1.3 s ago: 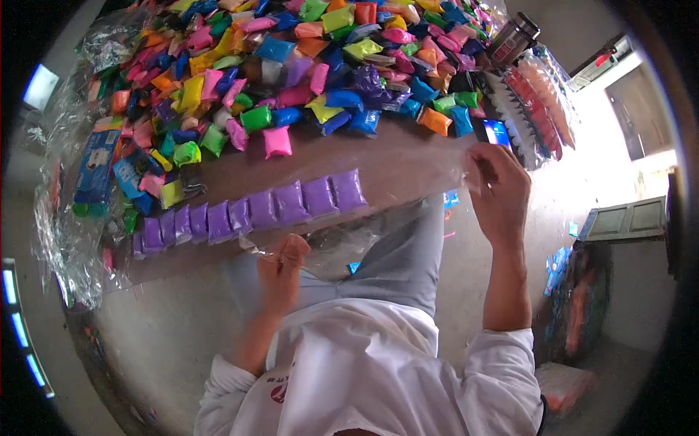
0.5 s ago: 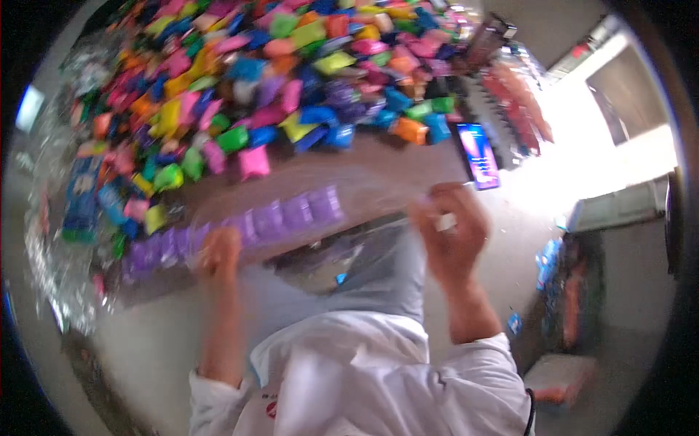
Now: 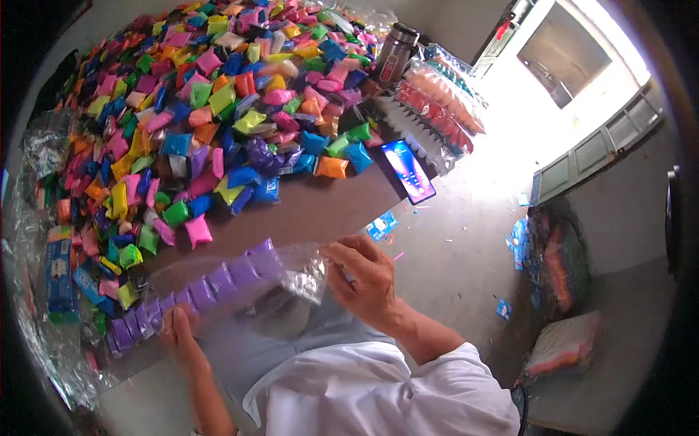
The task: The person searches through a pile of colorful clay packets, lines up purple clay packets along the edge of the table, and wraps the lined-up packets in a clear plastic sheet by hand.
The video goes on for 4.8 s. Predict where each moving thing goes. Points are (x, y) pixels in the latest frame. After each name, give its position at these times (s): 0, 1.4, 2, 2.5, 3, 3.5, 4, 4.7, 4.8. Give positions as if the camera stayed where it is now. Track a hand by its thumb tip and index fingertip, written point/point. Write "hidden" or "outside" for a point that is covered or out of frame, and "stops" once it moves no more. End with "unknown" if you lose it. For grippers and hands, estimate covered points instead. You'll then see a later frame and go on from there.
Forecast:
clear plastic bag: (257, 283) (265, 281) (238, 282) (253, 293) (249, 295) (249, 292) (234, 294) (203, 257) (197, 242)
left hand: (175, 309)/(188, 311) (183, 312)/(193, 320) (179, 315)/(182, 316) (189, 319)/(181, 315) (186, 319)/(181, 316) (200, 322)/(191, 317) (171, 316)/(172, 314) (150, 289)/(154, 291) (146, 277)/(151, 280)
right hand: (328, 263)/(328, 249) (352, 237)/(346, 214) (336, 242)/(337, 238) (325, 245)/(339, 238) (327, 245)/(331, 234) (325, 235)/(326, 221) (319, 245)/(312, 234) (278, 218)/(289, 217) (265, 208)/(278, 209)

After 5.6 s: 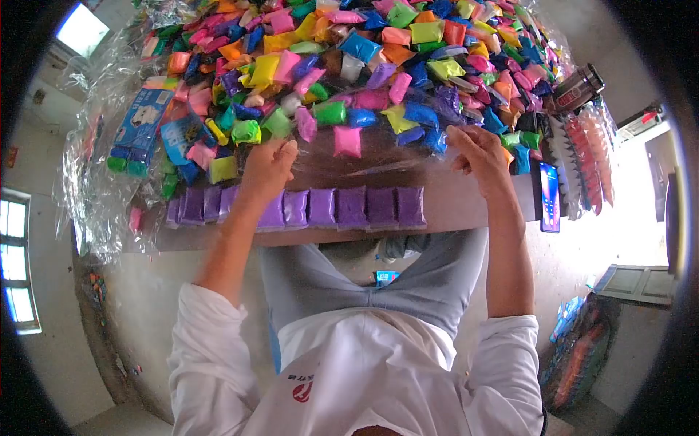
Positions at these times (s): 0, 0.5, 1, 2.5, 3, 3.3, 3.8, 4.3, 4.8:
clear plastic bag: (371, 142) (374, 136) (376, 136) (373, 136) (374, 131) (374, 132) (377, 131) (382, 130) (386, 134)
stack of purple clay packets: (411, 206) (411, 206) (408, 207) (382, 209) (395, 209) (411, 204) (458, 195) (369, 137) (379, 143)
left hand: (295, 143)/(292, 155) (295, 142)/(292, 158) (296, 139)/(294, 153) (297, 145)/(295, 163) (299, 140)/(302, 160) (299, 142)/(298, 162) (314, 159)/(305, 163) (315, 156)/(305, 164) (314, 145)/(308, 163)
right hand: (453, 130)/(451, 140) (475, 159)/(476, 155) (411, 240)/(411, 207) (387, 230)/(387, 203) (401, 225)/(406, 190) (417, 220)/(419, 185) (442, 208)/(452, 172) (370, 142)/(376, 123) (380, 138)/(376, 137)

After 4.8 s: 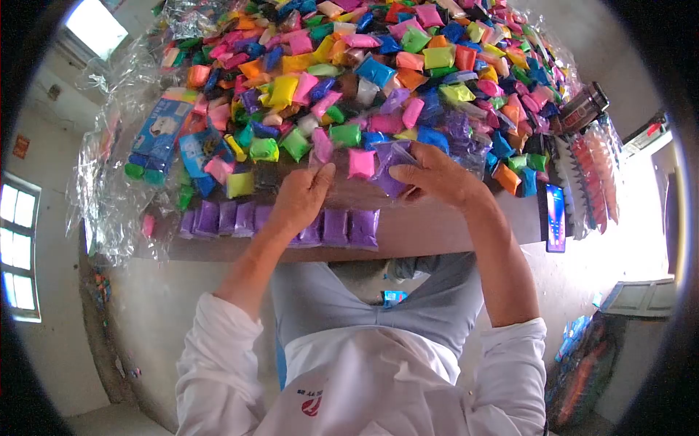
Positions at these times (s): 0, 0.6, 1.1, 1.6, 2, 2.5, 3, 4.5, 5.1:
clear plastic bag: (399, 158) (402, 159) (392, 154) (383, 161) (387, 167) (382, 171) (386, 168) (396, 175) (392, 182)
stack of purple clay packets: (392, 167) (364, 169) (353, 173) (340, 178) (334, 180) (329, 180) (333, 175) (332, 180) (329, 185)
left hand: (331, 167)/(323, 183) (335, 168)/(324, 178) (328, 189)/(321, 181) (308, 187)/(312, 184) (315, 190)/(319, 180) (308, 182)/(320, 178) (314, 170)/(327, 179) (332, 183)/(325, 177) (327, 180)/(317, 179)
right hand: (394, 163)/(390, 161) (359, 183)/(369, 165) (349, 181)/(360, 151) (338, 178)/(342, 148) (337, 201)/(329, 164) (345, 201)/(323, 163) (343, 201)/(324, 159) (344, 194)/(332, 168) (379, 253)/(379, 233)

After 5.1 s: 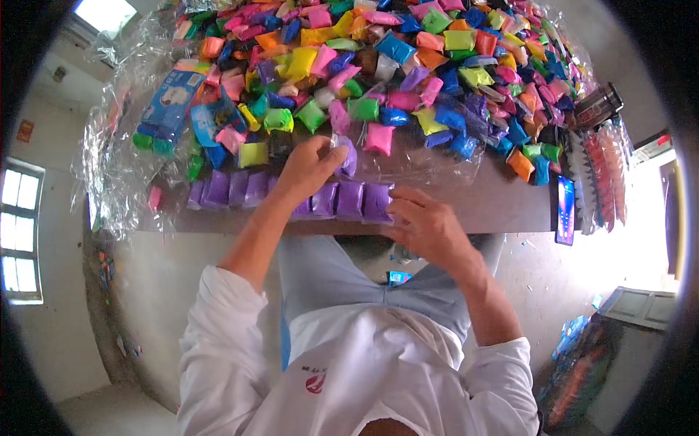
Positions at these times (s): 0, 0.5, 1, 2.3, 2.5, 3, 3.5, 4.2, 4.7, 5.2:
stack of purple clay packets: (378, 203) (386, 220) (347, 207) (386, 199) (385, 204) (402, 122) (366, 150) (367, 156) stops
left hand: (345, 151)/(332, 151) (342, 150)/(333, 151) (342, 151)/(332, 152) (346, 149)/(338, 152) (346, 150)/(338, 152) (346, 150)/(337, 161) (345, 150)/(335, 155) (350, 157)/(336, 156) (356, 157)/(343, 153) (360, 157)/(342, 155)
right hand: (395, 227)/(396, 206) (383, 236)/(383, 205) (347, 229)/(345, 196) (385, 208)/(395, 182) (382, 212)/(389, 183) (393, 124)/(400, 98) (372, 162)/(369, 124) (373, 171)/(359, 135) stops

